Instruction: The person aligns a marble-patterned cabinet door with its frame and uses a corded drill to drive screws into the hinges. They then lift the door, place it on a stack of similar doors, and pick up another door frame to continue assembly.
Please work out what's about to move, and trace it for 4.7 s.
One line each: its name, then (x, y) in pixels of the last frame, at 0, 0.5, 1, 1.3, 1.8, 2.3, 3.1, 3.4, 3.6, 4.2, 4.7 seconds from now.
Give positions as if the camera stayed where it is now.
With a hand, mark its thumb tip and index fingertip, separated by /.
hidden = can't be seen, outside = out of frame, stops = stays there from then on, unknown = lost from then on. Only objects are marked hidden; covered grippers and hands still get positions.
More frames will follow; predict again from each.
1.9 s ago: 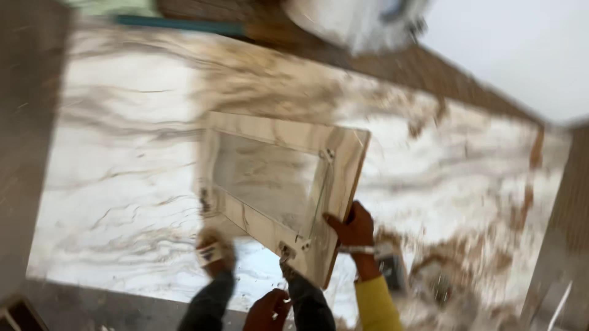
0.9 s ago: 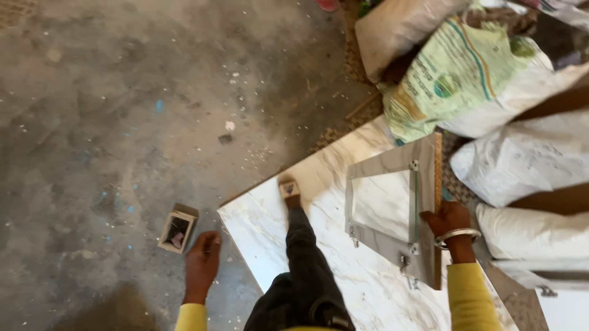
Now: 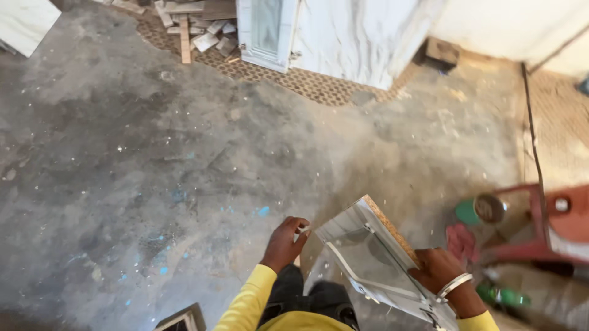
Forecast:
marble-patterned cabinet door with glass pane: (379, 267) (338, 100) outside outside outside outside outside outside outside outside outside
left hand: (309, 232)/(307, 223) (273, 102)/(271, 96) (234, 36)/(238, 50) (239, 14)/(240, 18) outside/(256, 4) outside outside outside outside outside outside
right hand: (409, 272)/(421, 267) (351, 102)/(357, 97) outside outside (315, 44)/(325, 46) (302, 51)/(313, 55) (299, 16)/(310, 18) outside outside outside (297, 2)/outside

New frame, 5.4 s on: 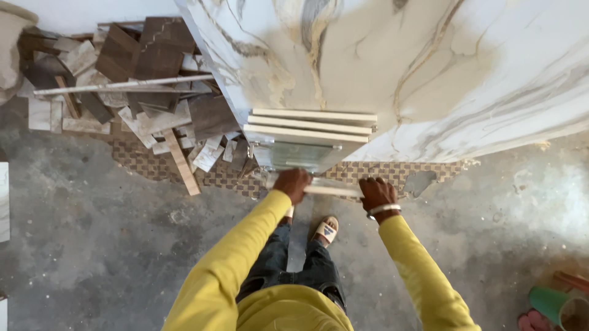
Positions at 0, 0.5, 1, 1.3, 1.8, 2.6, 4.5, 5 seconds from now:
marble-patterned cabinet door with glass pane: (324, 187) (325, 184) (317, 183) (321, 180) (322, 174) (308, 187) (315, 179) (305, 182)
left hand: (307, 189)/(311, 179) (305, 187)/(308, 178) (293, 186)/(298, 177) (296, 177)/(302, 170) (299, 174)/(306, 164) (278, 192)/(255, 165) (270, 176)/(268, 172) (266, 176)/(262, 169)
right hand: (361, 198)/(362, 184) (362, 195)/(363, 183) (353, 190)/(354, 179) (355, 183)/(354, 175) (358, 180)/(357, 169) (339, 199)/(340, 190) unknown

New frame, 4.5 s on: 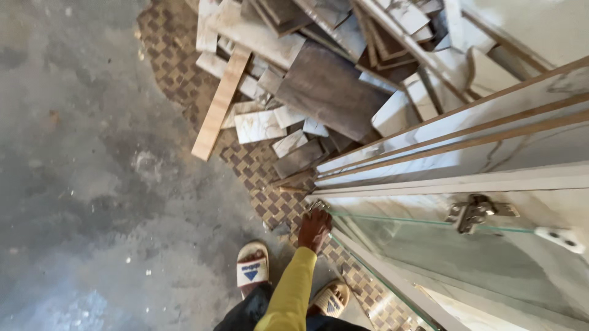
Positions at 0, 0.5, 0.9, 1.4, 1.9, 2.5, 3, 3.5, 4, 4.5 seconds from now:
marble-patterned cabinet door with glass pane: (391, 280) (375, 275) (379, 291) (385, 319) (431, 323) (448, 310) (447, 301) (457, 288) (451, 290) (451, 290)
left hand: (324, 217)/(325, 212) (323, 216)/(327, 203) (326, 259)/(310, 254) (330, 294)/(334, 299) outside/(454, 298) outside outside/(583, 309) outside outside outside

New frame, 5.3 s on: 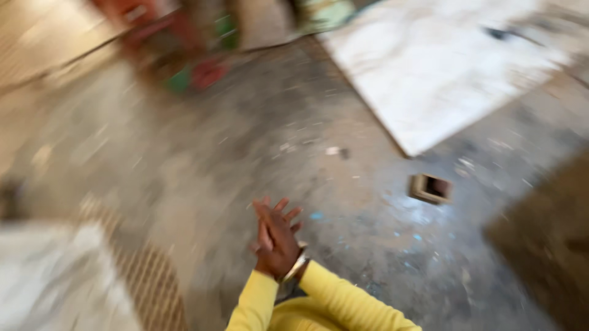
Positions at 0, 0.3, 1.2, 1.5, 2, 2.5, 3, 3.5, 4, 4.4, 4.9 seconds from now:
left hand: (262, 213)/(267, 197) (321, 171)/(337, 171) (475, 29)/(478, 35) outside outside outside outside outside outside outside outside
right hand: (257, 241)/(261, 203) (337, 188)/(351, 172) (466, 56)/(451, 48) (499, 3)/(477, 3) outside outside outside outside outside outside outside

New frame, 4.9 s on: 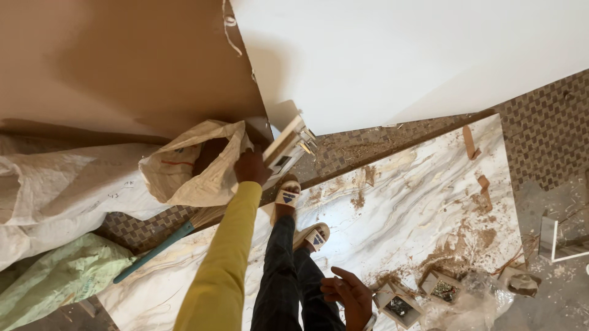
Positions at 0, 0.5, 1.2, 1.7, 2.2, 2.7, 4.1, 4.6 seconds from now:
pair of marble-patterned door frames with hinges: (283, 154) (285, 165) (296, 193) (281, 286) (265, 326) (280, 297) (274, 253) (274, 250)
left hand: (273, 167)/(260, 147) (291, 177)/(284, 166) (309, 244)/(298, 229) outside outside outside (240, 316)/(222, 312) (240, 314)/(224, 310)
right hand: (338, 277)/(333, 265) (345, 283)/(339, 274) (400, 308)/(390, 299) outside outside outside (317, 276)/(335, 266) (315, 276)/(334, 265)

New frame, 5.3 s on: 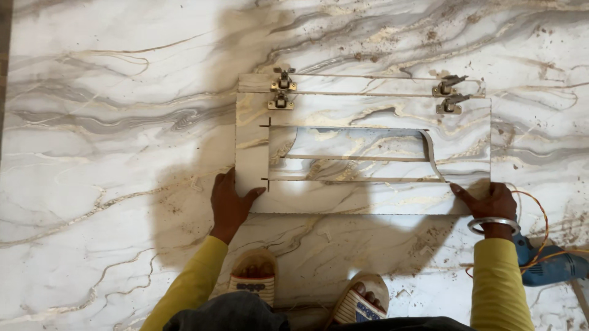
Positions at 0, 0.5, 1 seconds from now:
pair of marble-patterned door frames with hinges: (361, 147) (347, 148) (339, 153)
left hand: (262, 189)/(234, 168) (244, 183)/(218, 160) (247, 181)/(219, 156)
right hand: (450, 189)/(484, 195) (437, 209)/(469, 204) (429, 211)/(470, 196)

